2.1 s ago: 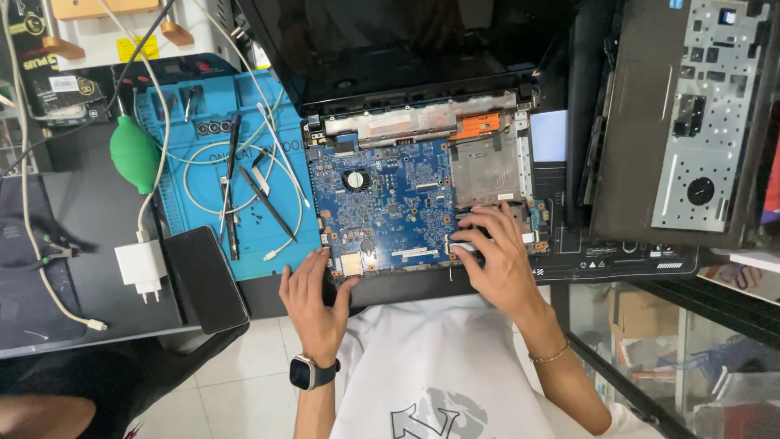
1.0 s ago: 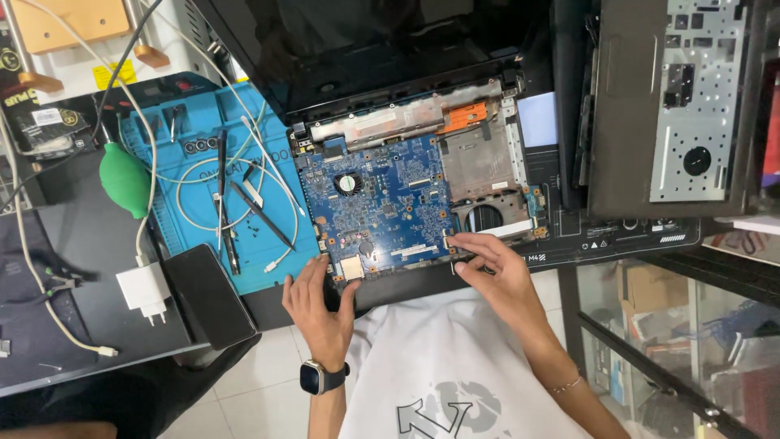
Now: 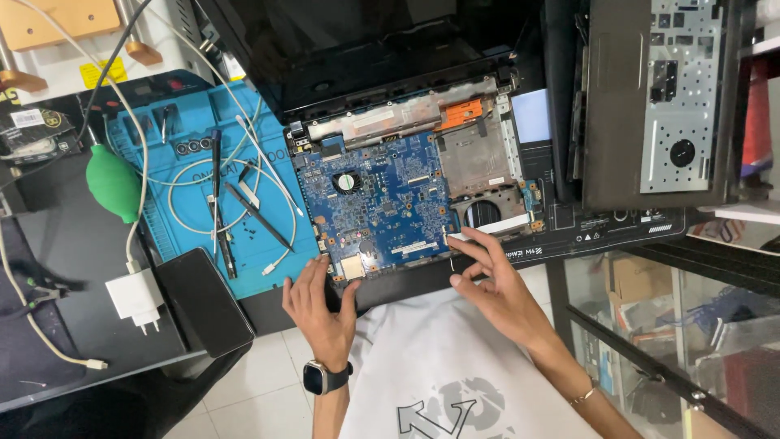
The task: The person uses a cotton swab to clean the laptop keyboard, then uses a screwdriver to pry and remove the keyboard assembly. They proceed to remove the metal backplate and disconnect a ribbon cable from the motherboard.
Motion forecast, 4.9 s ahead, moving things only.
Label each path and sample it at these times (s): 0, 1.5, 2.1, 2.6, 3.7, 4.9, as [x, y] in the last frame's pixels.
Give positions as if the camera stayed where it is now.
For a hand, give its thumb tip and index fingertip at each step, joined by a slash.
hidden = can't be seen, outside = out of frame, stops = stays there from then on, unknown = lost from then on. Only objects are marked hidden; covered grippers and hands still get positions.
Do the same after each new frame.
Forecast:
right hand: [455, 283]/[463, 233] [453, 242]/[458, 236] [454, 243]/[460, 240] [439, 256]/[445, 256] [473, 248]/[472, 241] [465, 236]/[471, 239]

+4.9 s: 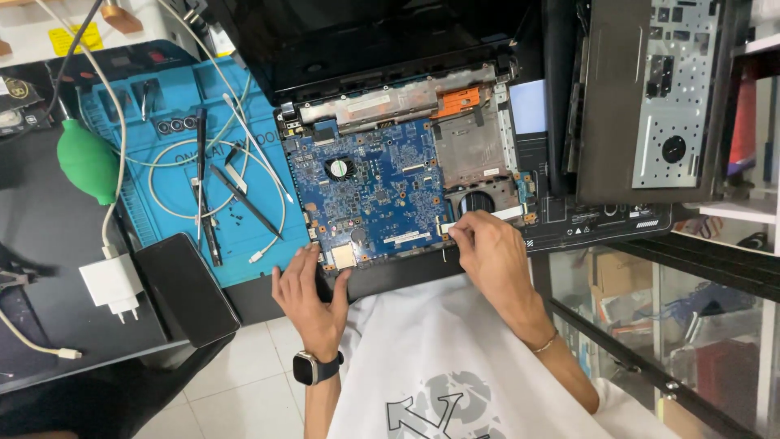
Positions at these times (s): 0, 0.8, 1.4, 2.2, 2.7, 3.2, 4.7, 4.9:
left hand: [347, 271]/[315, 248] [352, 272]/[320, 245] [447, 236]/[447, 219] [445, 238]/[444, 221] [443, 240]/[443, 224] [439, 246]/[445, 232] [424, 253]/[431, 236] [429, 252]/[436, 237]
right hand: [454, 230]/[460, 233] [457, 228]/[458, 227] [451, 227]/[451, 228] [453, 237]/[449, 221] [453, 237]/[450, 223] [456, 236]/[453, 223] [459, 238]/[455, 225] [460, 243]/[456, 229]

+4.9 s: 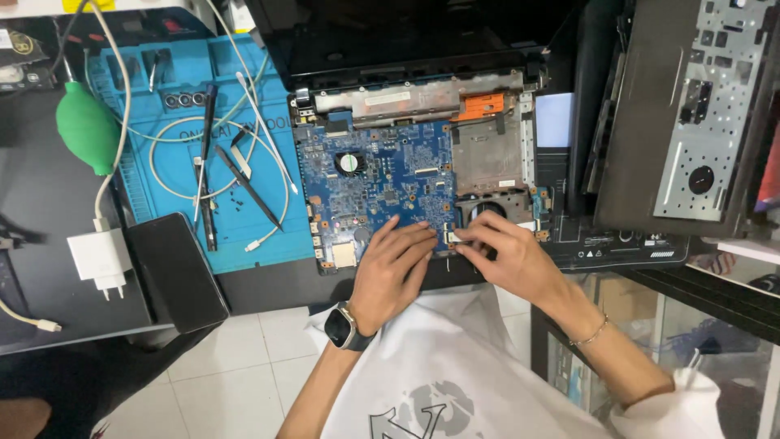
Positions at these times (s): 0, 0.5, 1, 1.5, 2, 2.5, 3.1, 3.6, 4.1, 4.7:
white flat ribbon cable: [492, 232] [493, 233] [506, 229] [509, 226] hidden hidden hidden hidden [504, 232] [498, 233]
left hand: [429, 259]/[437, 245] [439, 250]/[448, 232] [428, 253]/[469, 234] [438, 248]/[467, 242] [444, 246]/[467, 237] [435, 247]/[469, 240] [431, 251]/[469, 242] [432, 246]/[467, 238] [426, 249]/[452, 234] [397, 242]/[400, 225]
right hand: [462, 253]/[459, 237] [468, 242]/[468, 228] [478, 228]/[477, 216] [482, 225]/[480, 211] [481, 222]/[479, 209] [480, 221]/[478, 209] [478, 217]/[477, 205] [479, 218]/[478, 205] [483, 218]/[481, 205] [474, 250]/[482, 227]

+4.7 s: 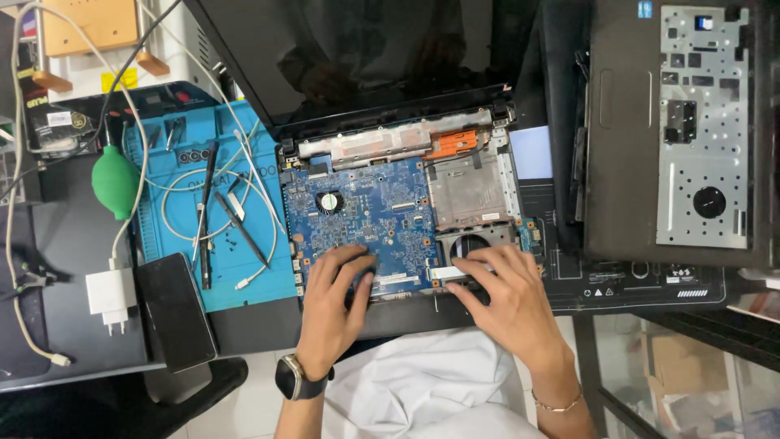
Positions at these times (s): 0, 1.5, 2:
left hand: [372, 279]/[373, 262] [282, 264]/[279, 252] [181, 260]/[175, 249]

